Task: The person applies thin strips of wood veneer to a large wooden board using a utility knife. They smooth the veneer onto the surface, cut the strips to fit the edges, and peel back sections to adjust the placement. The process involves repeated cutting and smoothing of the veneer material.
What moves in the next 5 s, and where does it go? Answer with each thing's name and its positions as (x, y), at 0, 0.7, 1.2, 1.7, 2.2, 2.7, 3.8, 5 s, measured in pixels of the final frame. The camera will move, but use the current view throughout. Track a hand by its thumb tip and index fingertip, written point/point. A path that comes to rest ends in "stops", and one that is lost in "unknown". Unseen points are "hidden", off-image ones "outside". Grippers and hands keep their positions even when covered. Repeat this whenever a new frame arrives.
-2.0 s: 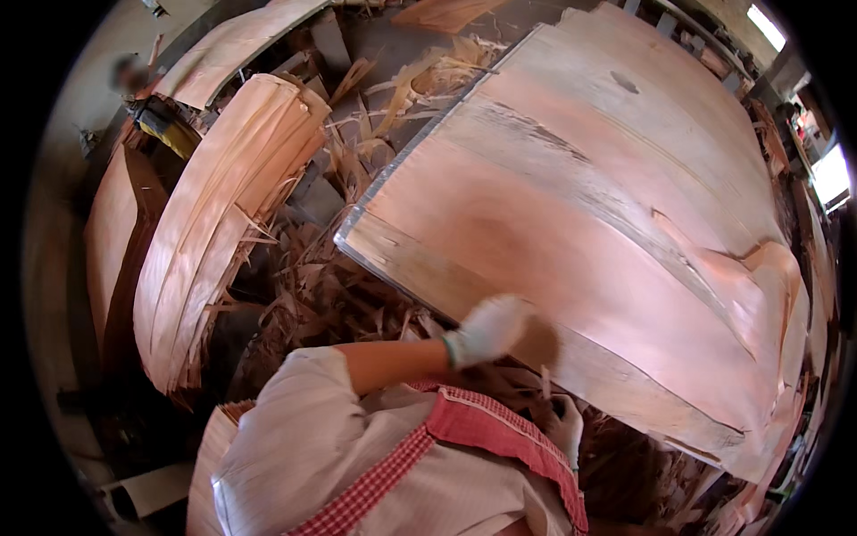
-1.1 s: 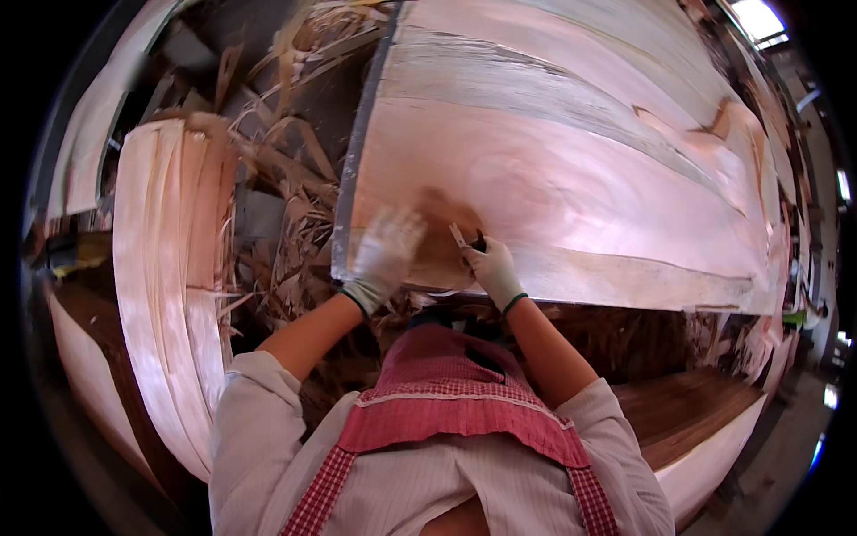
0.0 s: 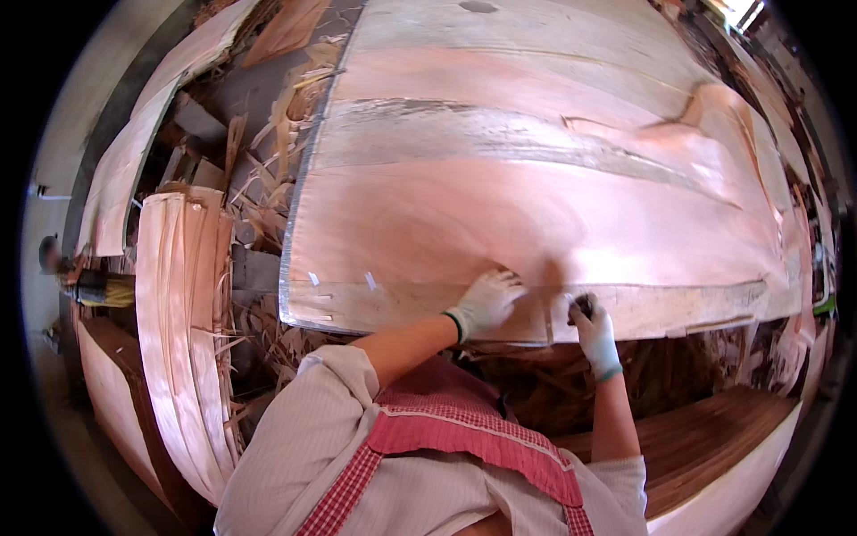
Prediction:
black utility knife: (583, 307) (360, 245) (380, 213) (490, 188) (565, 207) (666, 372) (641, 310) (760, 365)
white paper tape strip: (569, 300) (344, 237) (359, 203) (439, 276) (486, 260) (618, 390) (618, 342) (731, 374)
left hand: (512, 305)/(527, 287) (325, 195)/(325, 191) (346, 172)/(340, 159) (423, 194)/(427, 169) (486, 179)/(488, 164) (628, 309)/(647, 288) (630, 293)/(644, 284) (669, 295)/(661, 279)
right hand: (565, 305)/(569, 309) (351, 248)/(355, 247) (372, 210)/(378, 216) (484, 190)/(487, 193) (552, 192)/(551, 194) (663, 361)/(661, 364) (638, 306)/(642, 303) (760, 359)/(758, 359)

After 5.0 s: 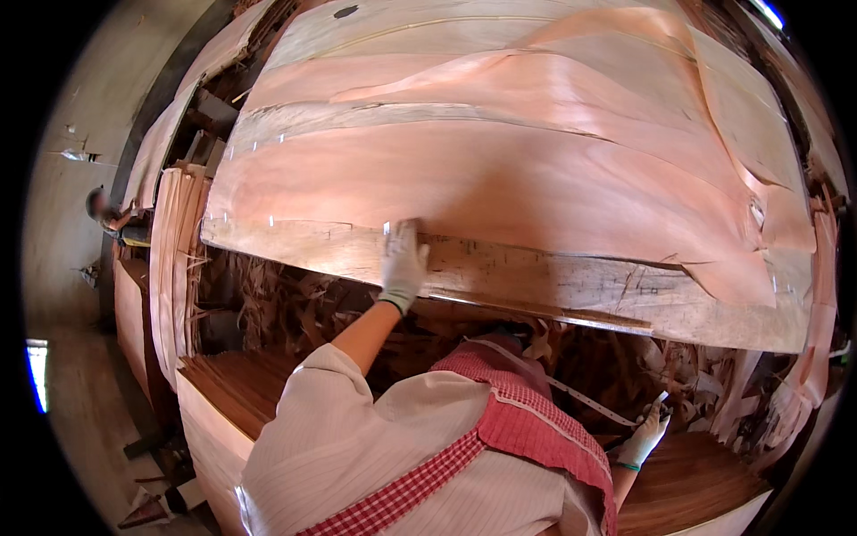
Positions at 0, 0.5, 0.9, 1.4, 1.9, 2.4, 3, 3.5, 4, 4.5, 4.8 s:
black utility knife: (659, 413) (657, 382) (683, 375) (684, 306) (674, 279) (698, 380) (764, 367) (762, 338) (756, 332) (764, 309) (754, 336)
white paper tape strip: (592, 403) (603, 382) (635, 374) (645, 334) (633, 321) (655, 365) (740, 375) (762, 319) (765, 311) (757, 335) (751, 349)
left hand: (425, 244)/(410, 223) (507, 231)/(505, 205) (659, 283)/(664, 263) (651, 270)/(654, 258) (657, 274)/(674, 263) (654, 275)/(671, 274) (754, 304)/(761, 298) (757, 296)/(760, 286) (761, 304)/(767, 297) (761, 300)/(768, 297) (758, 311)/(763, 305)
right hand: (660, 403)/(658, 401) (656, 367)/(652, 374) (680, 363)/(676, 369) (676, 297)/(675, 299) (670, 276)/(672, 285) (699, 370)/(699, 371) (764, 359)/(763, 361) (765, 318)/(760, 321) (766, 311)/(763, 313) (765, 304)/(762, 309) (758, 320)/(753, 320)

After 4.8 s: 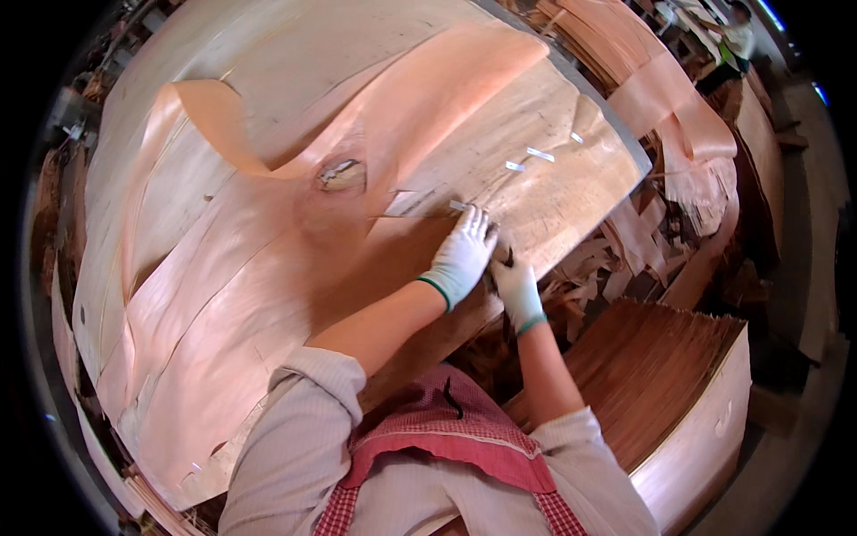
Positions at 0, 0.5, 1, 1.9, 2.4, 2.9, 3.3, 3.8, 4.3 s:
black utility knife: (508, 275) (572, 357) (464, 256) (454, 264) (459, 308) (458, 383) (305, 428) (289, 436) (224, 427)
white paper tape strip: (515, 295) (523, 333) (430, 250) (420, 242) (370, 322) (326, 397) (298, 448) (256, 437) (219, 430)
wide pink veneer strip with knot hole: (214, 234) (216, 232) (190, 253) stops
left hand: (482, 247)/(493, 223) (364, 98)/(348, 103) (390, 225)/(379, 190) (401, 208)/(386, 179) (432, 339)/(427, 303) (407, 411)/(410, 383) (273, 439)/(276, 434) (229, 432)/(221, 433) (223, 447)/(220, 435)
right hand: (491, 257)/(493, 252) (565, 352)/(566, 346) (438, 256)/(444, 262) (437, 250)/(443, 248) (453, 312)/(456, 301) (447, 382)/(442, 376) (301, 435)/(299, 424) (272, 437)/(281, 436) (221, 429)/(222, 430)

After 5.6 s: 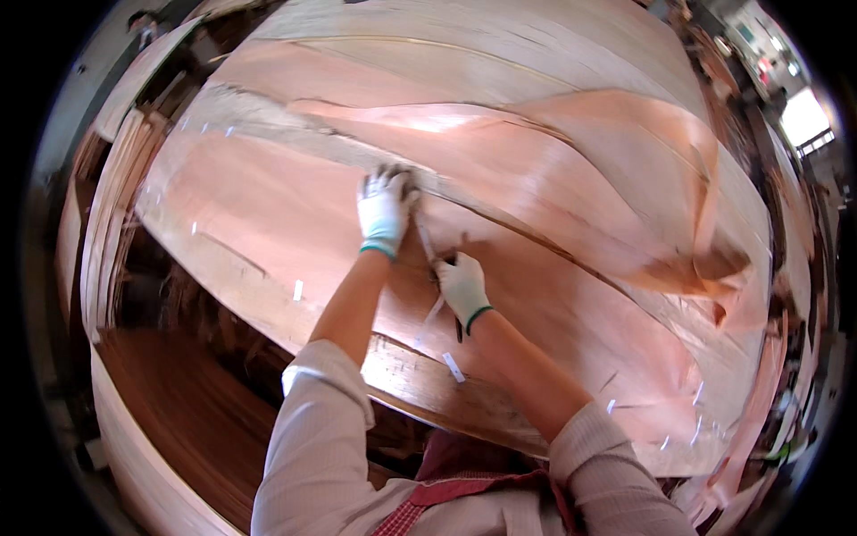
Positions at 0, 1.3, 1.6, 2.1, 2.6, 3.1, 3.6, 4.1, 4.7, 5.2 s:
black utility knife: (455, 292) (651, 373) (641, 378) (679, 357) (669, 399) (697, 455) (656, 398) (651, 327) (653, 317) (649, 280)
white paper tape strip: (428, 249) (623, 370) (651, 338) (643, 376) (647, 407) (715, 434) (641, 408) (641, 321) (636, 317) (625, 317)
wide pink veneer strip with knot hole: (516, 161) (516, 161) (516, 161) (516, 161) (516, 161) (541, 198) (546, 195) (561, 205) (577, 209) (608, 219)
left hand: (404, 190)/(402, 172) (610, 309)/(628, 300) (646, 321)/(661, 318) (668, 349)/(680, 346) (660, 401)/(671, 390) (646, 287)/(659, 266) (647, 252)/(659, 240) (636, 260)/(647, 247) (639, 278)/(649, 269) (639, 282)/(653, 275)
right hand: (434, 257)/(436, 262) (655, 340)/(650, 344) (652, 347)/(645, 345) (673, 350)/(670, 351) (669, 394)/(667, 397) (720, 439)/(716, 440) (658, 371)/(657, 368) (653, 297)/(648, 301) (651, 279)/(648, 283) (646, 277)/(646, 281)

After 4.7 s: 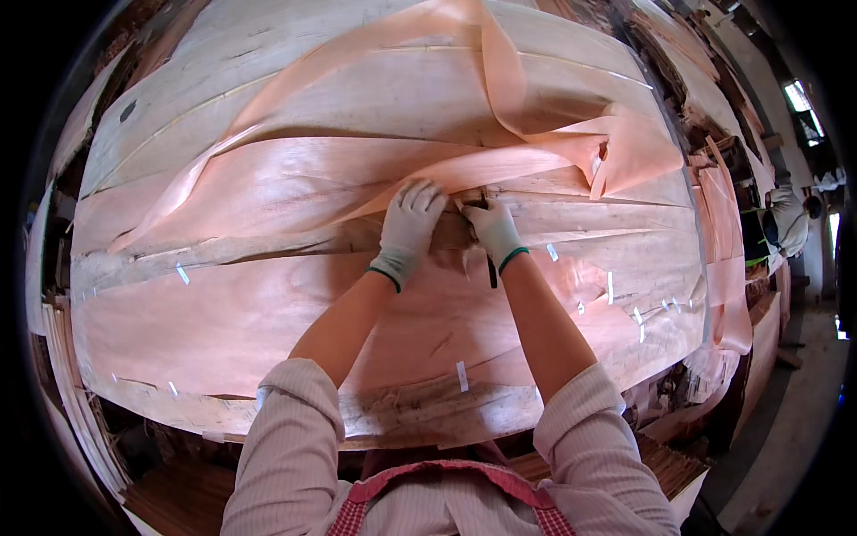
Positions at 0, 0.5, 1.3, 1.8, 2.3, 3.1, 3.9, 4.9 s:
black utility knife: (489, 241) (468, 202) (559, 380) (606, 348) (590, 348) (625, 386) (603, 267) hidden
white paper tape strip: (466, 252) (458, 256) (555, 343) (601, 318) (584, 318) hidden hidden hidden
wide pink veneer strip with knot hole: (351, 177) (379, 169) (379, 169) (379, 169) (379, 169) (355, 171) (255, 408) (299, 469)
narrow curled veneer strip: (449, 13) (449, 13) (449, 13) (449, 13) (449, 13) (449, 13) (448, 15) (406, 19)
left hand: (433, 213)/(442, 195) (437, 217)/(452, 199) (537, 270)/(542, 255) (574, 297)/(579, 274) (579, 297)/(589, 282) (398, 192)/(387, 180) (251, 445)/(245, 431) (297, 505)/(292, 493)
right hand: (460, 202)/(463, 208) (459, 202)/(467, 203) (558, 344)/(554, 351) (602, 319)/(600, 329) (589, 314)/(585, 318) (621, 378)/(617, 376) (620, 222)/(608, 213) (752, 257)/(745, 222)

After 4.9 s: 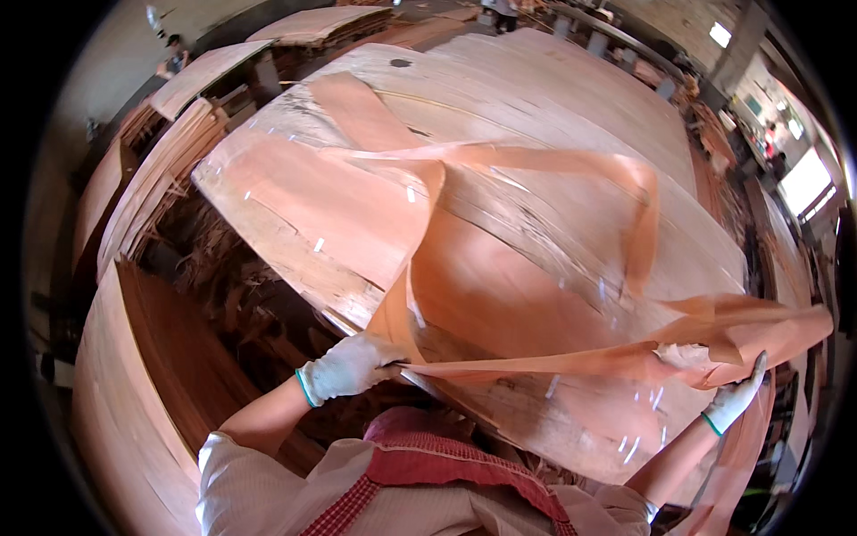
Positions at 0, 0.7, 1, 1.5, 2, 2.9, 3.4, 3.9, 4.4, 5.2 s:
black utility knife: hidden hidden (539, 257) (284, 195) (259, 161) (261, 162) (334, 192) (381, 120) (275, 136) (218, 102)
wide pink veneer strip with knot hole: (402, 362) (250, 306) (132, 270) (105, 273) (155, 231) (194, 162) (162, 202) (152, 201) (128, 200) (149, 121)
narrow curled veneer strip: (629, 169) (595, 167) (503, 145) (615, 206) (615, 206) (540, 154) (555, 167) stops
left hand: (398, 372)/(404, 362) (253, 305)/(259, 296) (151, 279)/(151, 275) (115, 287)/(114, 286) (145, 210)/(152, 193) (180, 152)/(183, 147) (156, 164)/(155, 155) (129, 158)/(131, 153) (95, 182)/(97, 181) (126, 104)/(129, 102)
right hand: (756, 361)/(759, 352) (752, 363)/(741, 345) (567, 199)/(574, 189) (284, 159)/(290, 154) (258, 136)/(261, 142) (258, 159)/(265, 159) (342, 175)/(344, 167) (369, 116)/(400, 107) (271, 133)/(275, 131) (224, 81)/(228, 79)

